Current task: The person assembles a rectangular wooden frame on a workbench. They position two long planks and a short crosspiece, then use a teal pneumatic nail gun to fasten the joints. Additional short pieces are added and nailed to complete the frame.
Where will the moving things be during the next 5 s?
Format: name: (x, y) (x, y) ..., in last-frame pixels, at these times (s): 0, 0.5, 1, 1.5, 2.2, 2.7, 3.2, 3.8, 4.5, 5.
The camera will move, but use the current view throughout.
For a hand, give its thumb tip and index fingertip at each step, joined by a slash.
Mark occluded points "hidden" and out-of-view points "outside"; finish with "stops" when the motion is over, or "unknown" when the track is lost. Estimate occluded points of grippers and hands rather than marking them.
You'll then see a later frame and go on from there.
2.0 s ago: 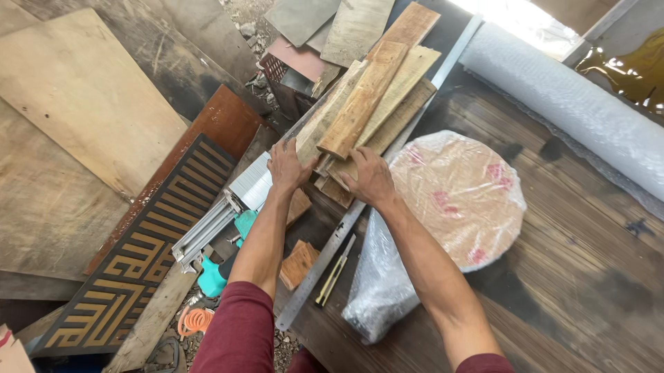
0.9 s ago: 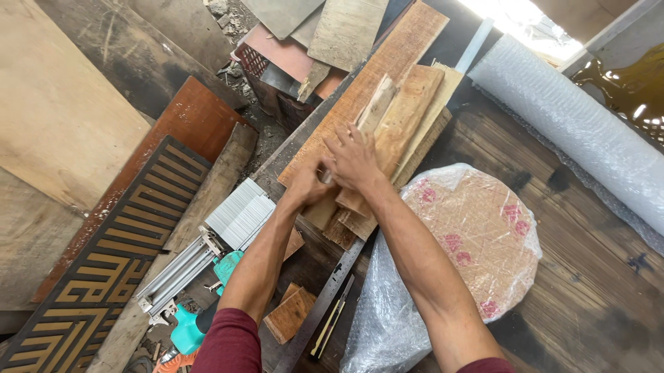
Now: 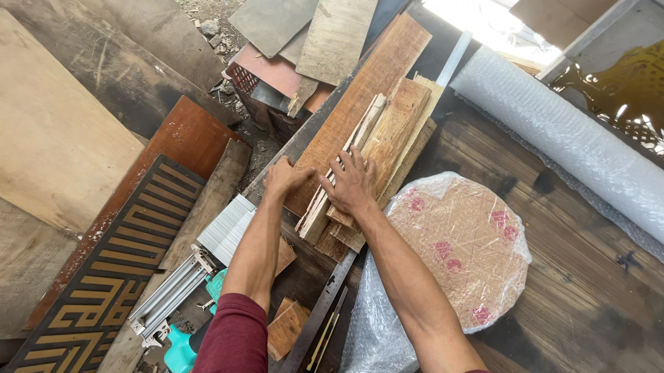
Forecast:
long reddish-brown plank: (355, 112) (357, 103) (323, 98) (317, 107) (433, 150) outside outside outside outside outside
long reddish-brown plank: hidden (365, 105) (331, 101) (326, 110) (435, 149) outside outside outside outside outside
narrow rough pale wood strip: (341, 166) (344, 166) (345, 164) (314, 162) stops
left hand: (317, 171)/(297, 168) (318, 165)/(301, 156) (287, 182)/(270, 177) (282, 185)/(265, 178) (371, 234)/(348, 217) outside outside outside outside outside
right hand: (321, 178)/(331, 167) (324, 183)/(334, 167) (314, 186)/(327, 165) (318, 187)/(331, 171) (419, 206)/(448, 182) (600, 362)/(636, 354) outside outside outside outside

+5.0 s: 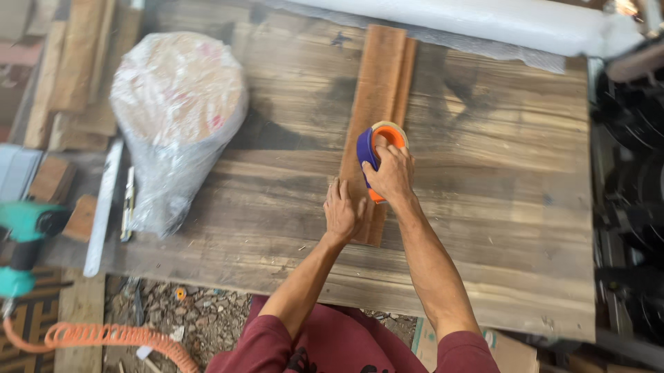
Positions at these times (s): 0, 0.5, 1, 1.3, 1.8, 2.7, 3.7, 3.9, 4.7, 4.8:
long reddish-brown plank: (371, 114) (368, 127) stops
short golden-brown plank: (78, 50) (78, 50) (78, 50) (78, 50) (78, 50) (78, 50) (83, 23) (152, 39) (376, 182) (392, 189)
orange and blue tape dispenser: (380, 157) (257, 185) (72, 164) (71, 169) (62, 176) stops
left hand: (365, 202)/(345, 181) (254, 180)/(252, 181) (107, 167)/(92, 164) (93, 165)/(89, 163) (103, 171)/(77, 157) (103, 120)/(74, 111) (107, 106)/(73, 93) (127, 132)/(96, 90) (310, 202)/(315, 151) (329, 205)/(320, 158)
right hand: (365, 165)/(374, 156) (256, 189)/(258, 181) (113, 178)/(117, 157) (99, 183)/(101, 167) (129, 177)/(126, 159) (160, 162)/(169, 147) (155, 156)/(167, 142) (180, 120)/(197, 106) (337, 204)/(332, 158) (351, 207)/(352, 163)

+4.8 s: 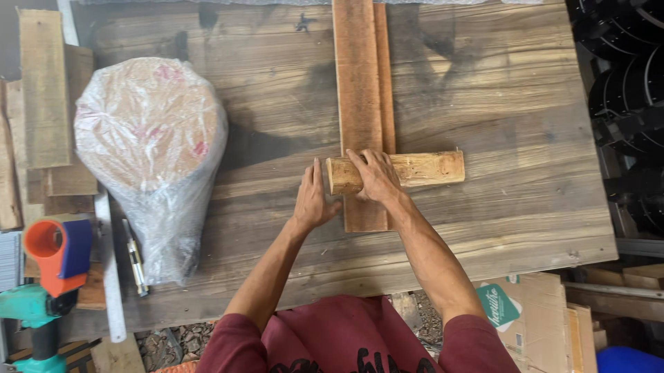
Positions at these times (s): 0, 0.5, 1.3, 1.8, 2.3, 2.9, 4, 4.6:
long reddish-brown plank: (359, 104) (354, 103) (333, 110) (336, 114) (338, 116) (337, 114) (342, 118) (342, 118)
short golden-brown plank: (396, 170) (438, 172) (415, 193) (416, 203) (420, 200) (418, 201) (423, 203) (423, 203)
teal pneumatic nail gun: (33, 323) (33, 323) (33, 323) (33, 323) (33, 323) (33, 323) (33, 323) (22, 347)
left hand: (339, 204)/(317, 159) (368, 232)/(390, 194) (359, 233)/(342, 196) (354, 231)/(342, 192) (359, 229)/(347, 196) (358, 228)/(346, 197) (76, 315)/(42, 317) (66, 339)/(51, 346)
right hand: (359, 198)/(349, 153) (392, 195)/(391, 154) (374, 226)/(361, 182) (373, 234)/(363, 187) (374, 228)/(367, 182) (372, 229)/(365, 183) (95, 323)/(89, 287) outside/(55, 340)

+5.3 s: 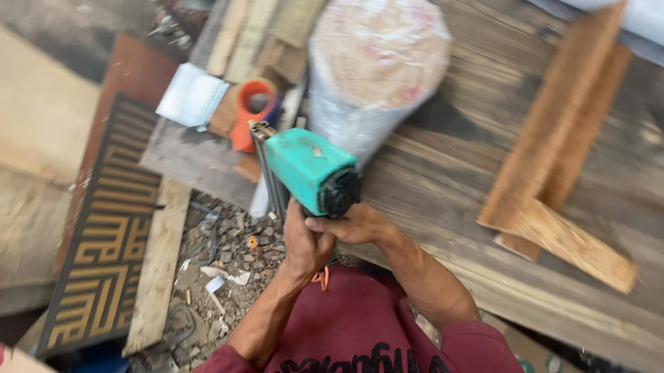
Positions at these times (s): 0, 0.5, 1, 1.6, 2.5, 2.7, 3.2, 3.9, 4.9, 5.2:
long reddish-brown plank: (550, 119) (550, 119) (550, 119) (555, 140) (549, 131) (542, 128) (545, 123) (551, 121) stops
teal pneumatic nail gun: (301, 176) (574, 216) outside outside (619, 273) (602, 275) (599, 252) (585, 244) (639, 229) (627, 228)
left hand: (323, 212)/(314, 201) (571, 264)/(566, 231) (557, 225)/(537, 207) (540, 234)/(532, 199) (522, 228)/(533, 197) (508, 232)/(525, 194) (500, 234)/(522, 194) (503, 234)/(528, 195) (503, 233)/(520, 191) (507, 234)/(518, 191)
right hand: (323, 221)/(311, 214) (556, 224)/(537, 217) outside/(648, 282) outside (602, 295)/(613, 270) (585, 292)/(595, 262) (583, 265)/(597, 240) (567, 254)/(588, 230) (614, 235)/(640, 217) (589, 230)/(620, 215)

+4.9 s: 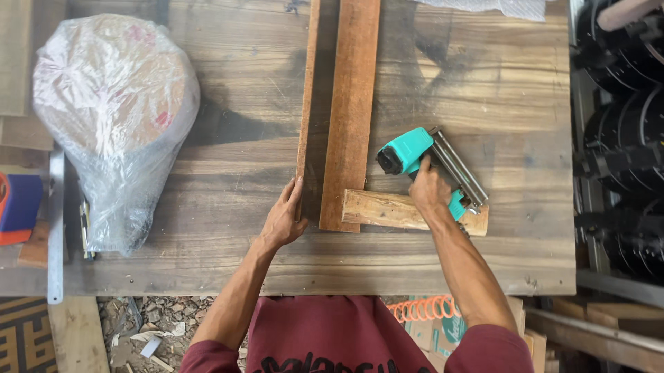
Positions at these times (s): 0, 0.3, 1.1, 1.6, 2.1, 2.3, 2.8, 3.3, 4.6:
long reddish-brown plank: (307, 95) (314, 98) (303, 101) (297, 102) (302, 106) (302, 104) (306, 101) (305, 100) (259, 96)
short golden-brown plank: (413, 212) (413, 212) (404, 224) (400, 222) (397, 222) (397, 222) (397, 222) (397, 224) (343, 197)
teal pneumatic nail gun: (431, 169) (425, 170) (416, 177) (416, 177) (416, 176) (425, 172) (462, 150) (453, 155) (453, 155)
left hand: (303, 222)/(302, 178) (307, 222)/(301, 178) (300, 209)/(288, 186) (291, 212)/(279, 192) (292, 206)/(277, 184) (291, 201)/(280, 189) (293, 203)/(285, 193) (293, 198)/(284, 189) (273, 225)/(259, 186)
right hand: (413, 182)/(429, 158) (396, 185)/(415, 161) (362, 241)/(355, 202) (359, 241)/(357, 203) (392, 197)/(407, 179) (402, 197)/(414, 181) (439, 173)/(454, 154) (375, 248)/(370, 206) (323, 220)/(312, 177)

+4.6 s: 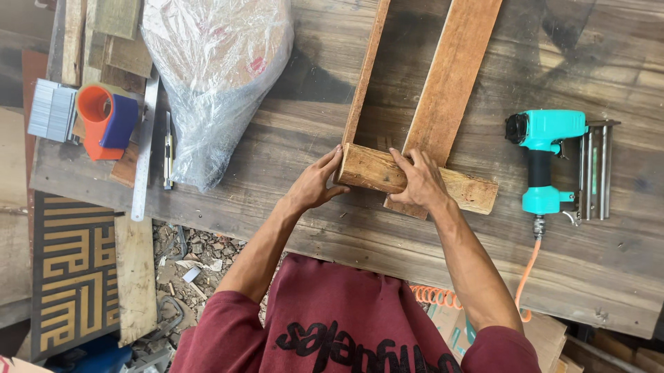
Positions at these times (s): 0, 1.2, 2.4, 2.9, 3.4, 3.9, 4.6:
short golden-brown plank: (417, 179) (427, 156) (412, 151) (422, 185) stops
left hand: (349, 193)/(342, 150) (352, 191)/(348, 158) (344, 187)/(325, 137) (352, 193)/(349, 150) (348, 194)/(348, 152) stops
right hand: (394, 198)/(393, 152) (438, 124)/(453, 137) (356, 183)/(344, 145) (363, 189)/(360, 147) (363, 193)/(358, 151) (363, 195)/(358, 153) (358, 195)/(360, 152)

